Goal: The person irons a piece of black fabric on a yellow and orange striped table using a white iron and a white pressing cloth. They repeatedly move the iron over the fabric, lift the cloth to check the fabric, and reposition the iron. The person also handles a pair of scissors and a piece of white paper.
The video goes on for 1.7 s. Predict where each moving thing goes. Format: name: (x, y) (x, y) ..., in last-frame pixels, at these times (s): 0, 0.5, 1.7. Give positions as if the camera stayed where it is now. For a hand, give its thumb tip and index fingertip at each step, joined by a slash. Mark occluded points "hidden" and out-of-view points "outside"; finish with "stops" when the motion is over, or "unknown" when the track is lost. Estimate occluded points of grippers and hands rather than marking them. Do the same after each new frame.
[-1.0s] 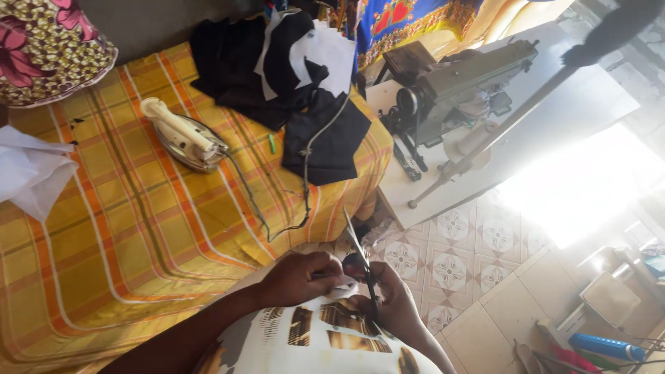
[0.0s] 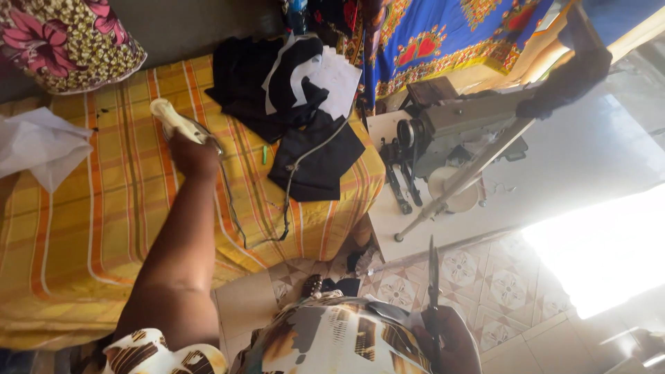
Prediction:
white electric iron: (187, 129) (189, 125) (168, 132)
scissors with black handles: (433, 291) (412, 241) (387, 222)
left hand: (209, 138)/(185, 133) (187, 125)/(167, 111) (125, 132)/(130, 144)
right hand: (417, 325)/(420, 320) (394, 279)/(399, 275) (371, 243)/(380, 243)

